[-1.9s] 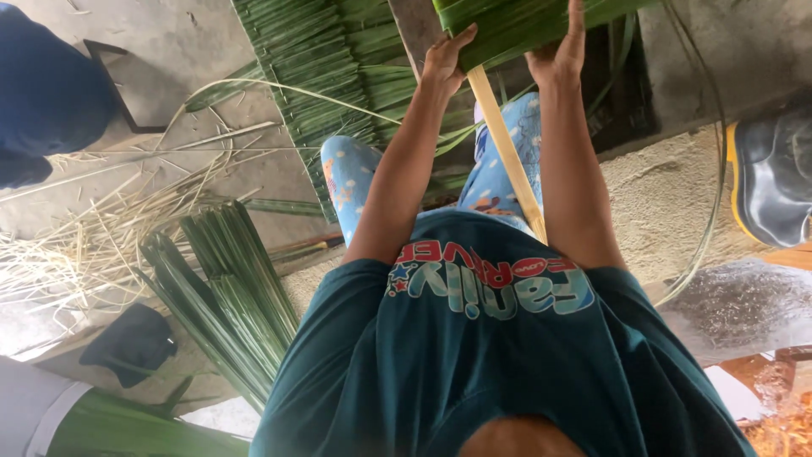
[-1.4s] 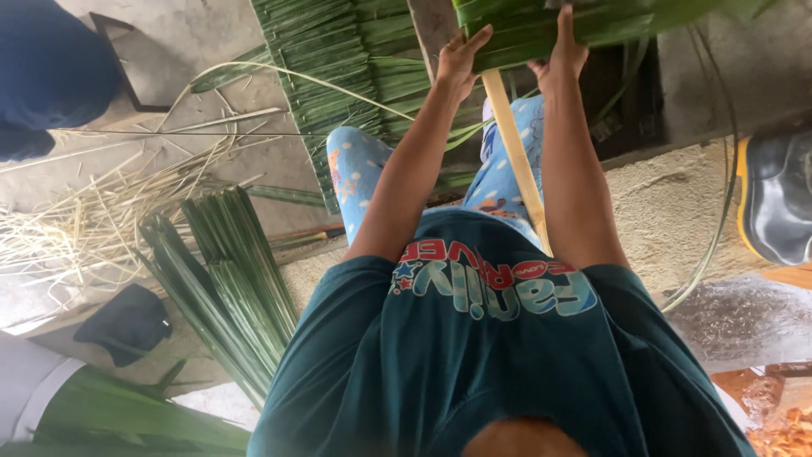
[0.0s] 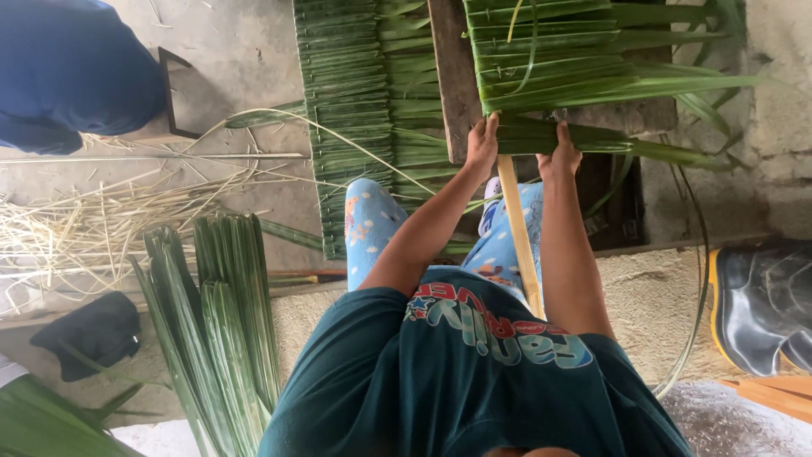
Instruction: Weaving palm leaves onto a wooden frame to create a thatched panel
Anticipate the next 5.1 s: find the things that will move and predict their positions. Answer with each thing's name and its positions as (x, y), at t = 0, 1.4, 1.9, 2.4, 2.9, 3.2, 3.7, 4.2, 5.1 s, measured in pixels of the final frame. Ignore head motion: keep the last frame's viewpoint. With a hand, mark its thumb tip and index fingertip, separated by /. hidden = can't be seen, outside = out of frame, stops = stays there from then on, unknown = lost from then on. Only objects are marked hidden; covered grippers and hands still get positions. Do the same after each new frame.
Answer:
palm thatch panel on a wooden slat: (539, 56) (539, 56) (539, 56) (539, 56) (544, 76) (538, 103) (543, 102) (540, 89) (546, 61)
long green palm leaf: (565, 137) (570, 157) (564, 143) (562, 133) (560, 145) (550, 129) (555, 127) (545, 131) (561, 111)
left hand: (495, 111)/(499, 127) (503, 112)/(499, 125) (487, 121)/(487, 123) (481, 113)/(490, 125) (483, 157)/(502, 166) (483, 141)/(507, 152) (485, 107)/(490, 106) (494, 119)/(488, 117) (490, 45)/(488, 26)
right hand: (565, 118)/(568, 129) (571, 137)/(572, 153) (572, 118)/(577, 144) (569, 117)/(571, 140) (570, 122)/(577, 143) (580, 108)/(571, 119) (580, 112)/(575, 138) (565, 108)/(558, 110) (522, 103)/(521, 113)

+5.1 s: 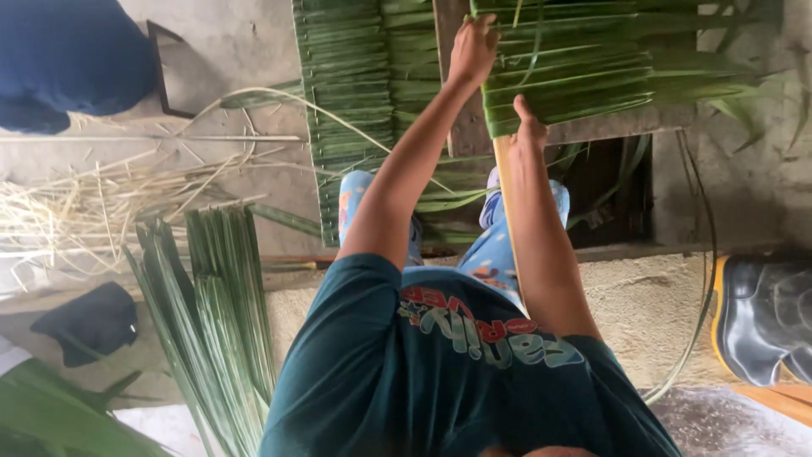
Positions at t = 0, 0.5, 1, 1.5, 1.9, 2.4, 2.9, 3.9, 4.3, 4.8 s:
palm thatch panel on a wooden slat: (548, 53) (545, 46) (545, 55) (547, 86) (546, 85) (538, 64) (536, 56) (545, 42) (542, 48) (540, 53)
long green palm leaf: (561, 105) (565, 116) (562, 123) (556, 111) (556, 110) (556, 108) (556, 110) (565, 93) (562, 101) (560, 105)
thin stitching strip: (538, 38) (530, 28) (529, 42) (519, 86) (516, 88) (508, 88) (518, 93) (514, 72) stops
left hand: (492, 35)/(491, 14) (510, 22)/(511, 25) (501, 30)/(503, 31) (498, 78)/(496, 75) (501, 82)/(499, 83) (498, 79)/(507, 73) (501, 85)/(501, 85) (477, 162)/(481, 137) (479, 116)/(478, 109) (484, 128)/(489, 122)
right hand: (522, 96)/(521, 106) (517, 109)/(517, 115) (522, 111)/(517, 118) (514, 96)/(510, 111) (514, 95)/(511, 108) (510, 101)/(505, 101) (509, 100)/(504, 103) (509, 66)/(521, 83) (507, 69)/(522, 92) (505, 75)/(517, 94)

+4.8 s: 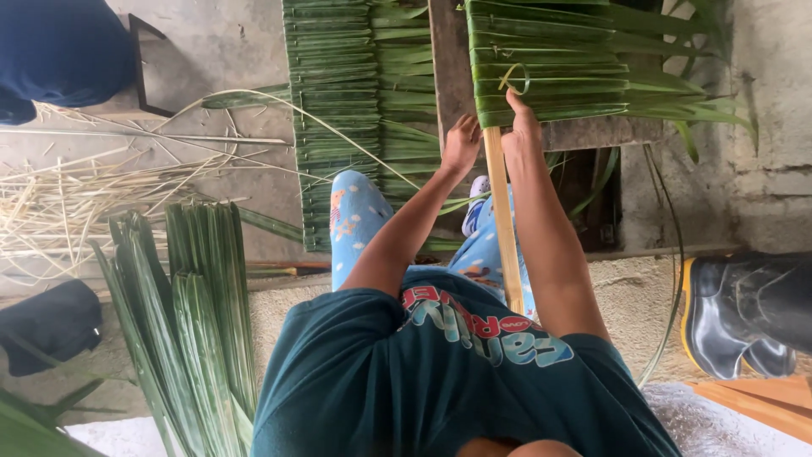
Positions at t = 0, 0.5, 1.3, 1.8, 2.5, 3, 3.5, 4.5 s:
palm thatch panel on a wooden slat: (539, 56) (537, 56) (533, 86) (536, 61) (535, 56) (539, 55) (528, 60) (524, 63)
long green palm leaf: (554, 108) (552, 111) (547, 107) (550, 103) (551, 110) (557, 112) (547, 88) (534, 85)
thin stitching strip: (521, 72) (521, 72) (521, 72) (521, 72) (521, 72) (514, 86) (498, 68) (482, 181)
left hand: (480, 128)/(485, 123) (486, 131)/(486, 131) (487, 127)/(487, 119) (492, 126)/(490, 116) (492, 126)/(492, 127) (505, 114)/(499, 116) (481, 64)/(487, 69) (541, 274)/(539, 269)
right hand: (503, 77)/(512, 96) (501, 82)/(513, 102) (510, 89)/(511, 93) (509, 87)/(511, 90) (505, 87)/(519, 106) (510, 100)/(508, 110) (505, 75)/(499, 89) (496, 72)/(496, 86)

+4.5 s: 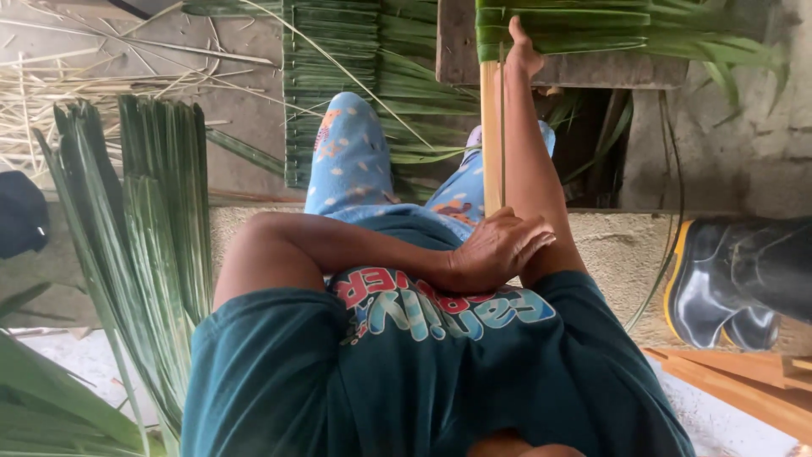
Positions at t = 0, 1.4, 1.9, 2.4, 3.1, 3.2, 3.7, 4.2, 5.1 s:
palm thatch panel on a wooden slat: (548, 13) (570, 33) (568, 30) (548, 37) stops
long green palm leaf: (558, 38) (586, 62) (579, 74) (572, 67) hidden hidden hidden hidden hidden
long green palm leaf: hidden hidden hidden hidden hidden hidden hidden (159, 310) (288, 187)
thin stitching strip: (502, 133) hidden (556, 24) (538, 35) stops
right hand: (518, 19)/(515, 36) (564, 37)/(559, 40) (564, 55)/(558, 58) (542, 108)/(517, 103) (531, 114)/(522, 103) (536, 113)/(526, 100) (538, 111)/(527, 100) (542, 111)/(531, 99) (366, 154)/(364, 114)

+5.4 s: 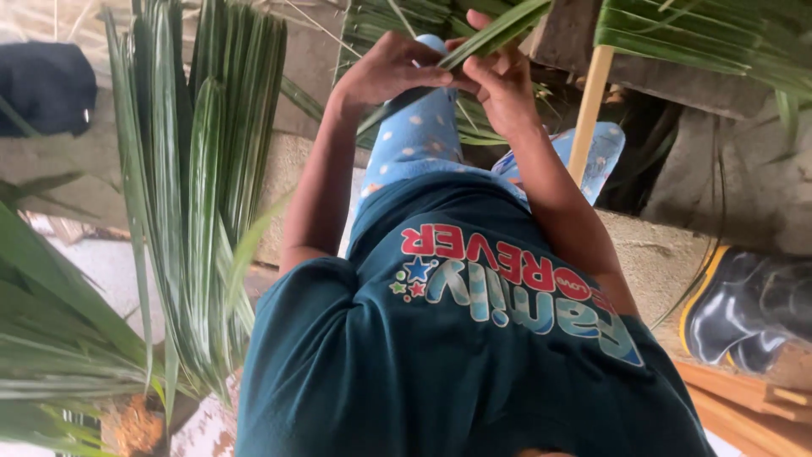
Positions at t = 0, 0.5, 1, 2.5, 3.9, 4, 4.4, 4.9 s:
long green palm leaf: (412, 86) (436, 88) (451, 96) (500, 70) (512, 69) (508, 69) (499, 74) (511, 80)
left hand: (446, 77)/(445, 71) (456, 69)/(444, 28) (467, 78)/(460, 48) (555, 102)/(566, 64) (554, 101)/(569, 61) (553, 101)/(570, 61) (531, 78)/(537, 71) (554, 69)/(539, 83)
right hand: (469, 66)/(474, 15) (490, 73)/(485, 54) (496, 58)/(488, 58) (665, 105)/(647, 101) (597, 78)/(586, 83) (597, 79)/(587, 84) (594, 82)/(588, 83) (590, 83)/(584, 88)

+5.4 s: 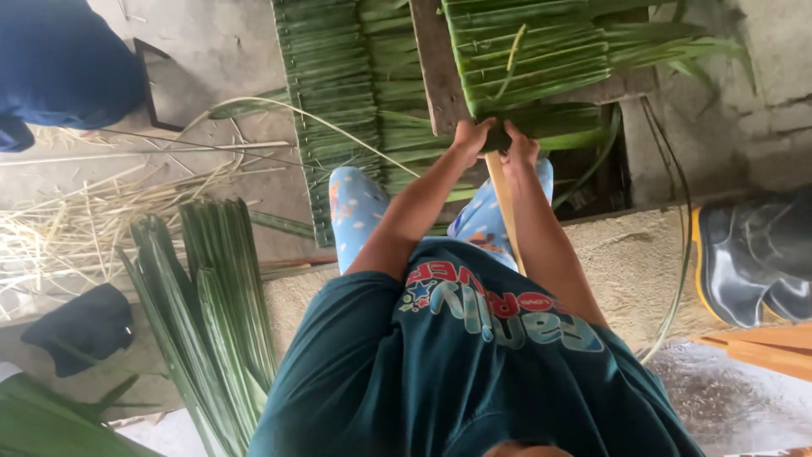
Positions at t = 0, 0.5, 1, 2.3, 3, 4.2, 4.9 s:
palm thatch panel on a wooden slat: (523, 53) (523, 53) (523, 53) (493, 82) (501, 79) (534, 66) (477, 30)
long green palm leaf: (539, 127) (558, 117) (550, 122) (543, 120) (525, 114) (529, 112) (549, 118)
thin stitching strip: (513, 57) (513, 57) (513, 57) (513, 57) (513, 57) (513, 57) (477, 51)
left hand: (491, 117)/(484, 126) (498, 116)/(491, 121) (492, 115)/(485, 119) (463, 142)/(489, 151) (468, 110)/(466, 123) (474, 105)/(471, 107) (498, 63)/(498, 51)
right hand: (505, 119)/(516, 126) (543, 105)/(522, 130) (544, 95)/(546, 116) (542, 103)/(534, 111) (537, 99)/(536, 113) (514, 102)/(506, 116) (491, 106)/(504, 120)

